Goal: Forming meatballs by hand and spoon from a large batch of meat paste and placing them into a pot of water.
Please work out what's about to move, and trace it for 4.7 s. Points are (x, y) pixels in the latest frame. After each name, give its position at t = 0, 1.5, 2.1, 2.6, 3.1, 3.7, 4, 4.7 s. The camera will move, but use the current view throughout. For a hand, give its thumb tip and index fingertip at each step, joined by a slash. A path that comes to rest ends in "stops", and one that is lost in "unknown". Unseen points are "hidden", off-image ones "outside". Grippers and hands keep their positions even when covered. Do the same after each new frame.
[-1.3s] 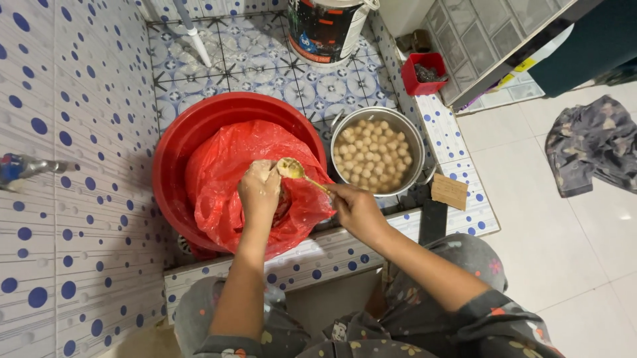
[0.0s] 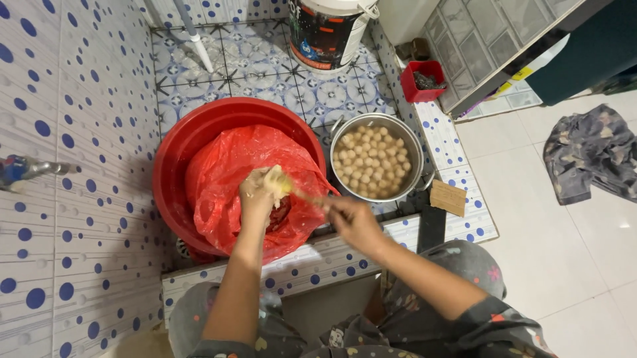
gold spoon: (299, 192) (357, 124) (357, 129) (358, 133) (341, 143) (321, 154) (304, 171) (294, 196)
left hand: (274, 167)/(274, 171) (275, 171)/(263, 178) (290, 175)/(282, 171) (288, 168)/(280, 166) (282, 166)/(285, 176) (287, 173)/(284, 187) (298, 183)/(284, 178) (285, 193)/(278, 189)
right hand: (326, 208)/(315, 203) (377, 155)/(373, 145) (379, 158)/(374, 147) (376, 161)/(371, 151) (365, 171)/(357, 162) (348, 181)/(342, 171) (341, 195)/(327, 184) (321, 214)/(313, 208)

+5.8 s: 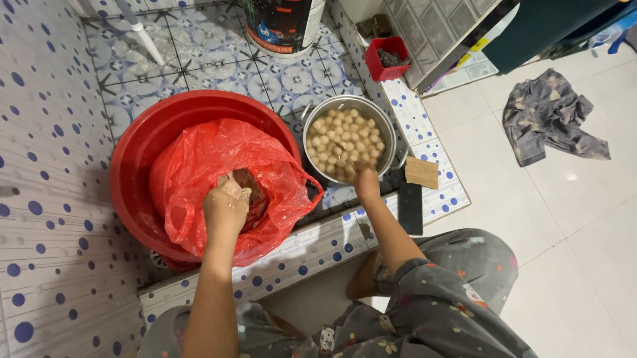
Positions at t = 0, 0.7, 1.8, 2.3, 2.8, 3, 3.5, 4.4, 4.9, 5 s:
gold spoon: (344, 155) (367, 145) (250, 223) (237, 228) (262, 212) (258, 231) (246, 237) (253, 254) (266, 221) (272, 217)
handful of meat paste: (231, 191) (223, 193) (217, 218) (222, 212) (218, 221) (219, 222) (225, 216) (234, 209) (245, 208) (241, 205)
left hand: (248, 194)/(243, 194) (239, 193)/(234, 196) (212, 186)/(207, 204) (175, 192)/(223, 199) (184, 187)/(201, 217) (188, 185)/(201, 212) (201, 192)/(216, 195) (185, 198)/(225, 182) (198, 194)/(238, 186) (197, 196)/(235, 185)
right hand: (357, 169)/(353, 162) (366, 157)/(364, 151) (278, 243)/(266, 234) (276, 242)/(258, 237) (293, 236)/(281, 227) (284, 247)/(276, 240) (278, 259)/(263, 247) (298, 266)/(277, 262) (304, 237)/(288, 230) (305, 237)/(291, 230)

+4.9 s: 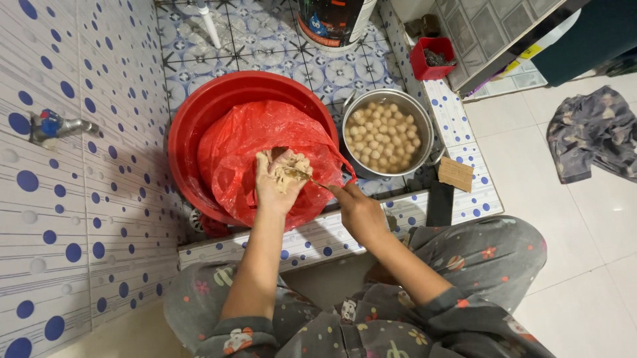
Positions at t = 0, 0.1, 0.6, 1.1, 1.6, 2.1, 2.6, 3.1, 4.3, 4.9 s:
gold spoon: (310, 179) (315, 176) (294, 196) (301, 181) (338, 159) stops
left hand: (249, 151)/(284, 149) (247, 153)/(281, 148) (244, 156)/(276, 148) (267, 156)/(283, 156) (299, 156)/(292, 159) (299, 156)/(294, 176) (306, 168)/(294, 168) (304, 165)/(295, 157) (308, 162)/(293, 168) (303, 170)/(294, 170)
right hand: (342, 197)/(329, 190) (343, 197)/(332, 189) (329, 215)/(314, 206) (332, 198)/(318, 188) (362, 187)/(353, 173) stops

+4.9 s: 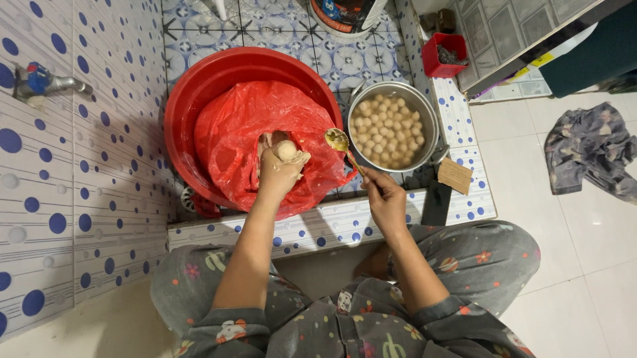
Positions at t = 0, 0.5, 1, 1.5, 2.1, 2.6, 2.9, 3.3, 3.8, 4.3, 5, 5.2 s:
gold spoon: (346, 152) (346, 151) (346, 152) (346, 152) (346, 152) (324, 144) (307, 142) (308, 167) (393, 156) (386, 159) (412, 139) (448, 126)
handful of meat paste: (287, 154) (290, 156) (287, 155) (286, 157) (284, 153) (287, 155) (286, 161) (277, 162) (277, 158) (276, 157) (267, 153) (268, 167)
beige meatball: hidden hidden hidden hidden (284, 146) (286, 147) (282, 149) (292, 154) (386, 146) hidden hidden hidden
left hand: (306, 156)/(298, 155) (306, 143)/(302, 148) (309, 154)/(300, 159) (294, 140)/(298, 151) (314, 151)/(294, 154) (310, 154)/(296, 144) (309, 153)/(296, 157) (295, 166)/(285, 155) (286, 161)/(284, 162) (285, 163)/(284, 164) (286, 151)/(274, 151) (282, 166)/(277, 161)
right hand: (365, 180)/(361, 168) (366, 179)/(361, 167) (365, 179)/(361, 168) (365, 179)/(362, 168) (365, 179)/(361, 168) (358, 169)/(345, 158) (342, 164)/(330, 156) (334, 184)/(326, 179) (402, 172)/(400, 166) (395, 175)/(391, 168) (419, 163)/(419, 158) (460, 158)/(458, 150)

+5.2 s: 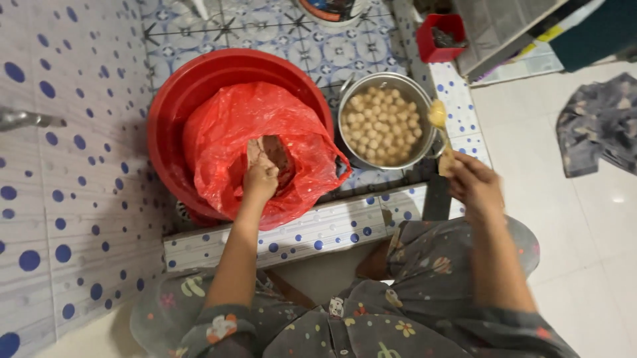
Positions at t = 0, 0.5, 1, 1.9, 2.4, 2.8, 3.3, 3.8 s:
gold spoon: (443, 129) (472, 122) (473, 117) (483, 117) (482, 124) (464, 126) (560, 152) (448, 185)
handful of meat paste: (263, 173) hidden hidden hidden (268, 151) (256, 157) (257, 156) (273, 145)
left hand: (277, 172)/(272, 167) (274, 167)/(271, 170) (270, 149)/(269, 150) (268, 158)/(262, 150) (282, 144)/(276, 160) (266, 146)/(261, 132) (269, 140)/(247, 143) (276, 127)/(272, 119)
right hand: (455, 163)/(454, 154) (479, 157)/(472, 149) (482, 149)/(474, 142) (489, 146)/(484, 139) (485, 156)/(480, 148) (471, 161)/(469, 153) (554, 190)/(556, 174) (474, 195)/(464, 191)

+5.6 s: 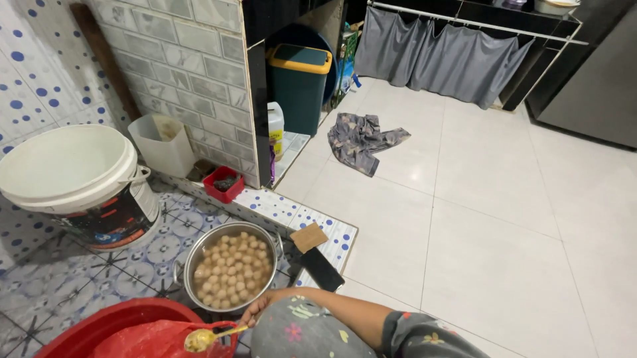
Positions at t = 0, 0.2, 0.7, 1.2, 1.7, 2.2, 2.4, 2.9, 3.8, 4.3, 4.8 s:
gold spoon: (216, 336) (218, 347) (170, 353) outside outside outside outside outside (188, 337) (218, 286) (220, 283)
beige meatball: hidden hidden hidden hidden hidden outside outside outside (171, 342) hidden hidden
right hand: (254, 326)/(242, 328) (255, 333)/(244, 338) (207, 337)/(197, 342) outside outside outside outside outside (218, 327)/(214, 331) (237, 285)/(227, 282) (241, 284)/(234, 283)

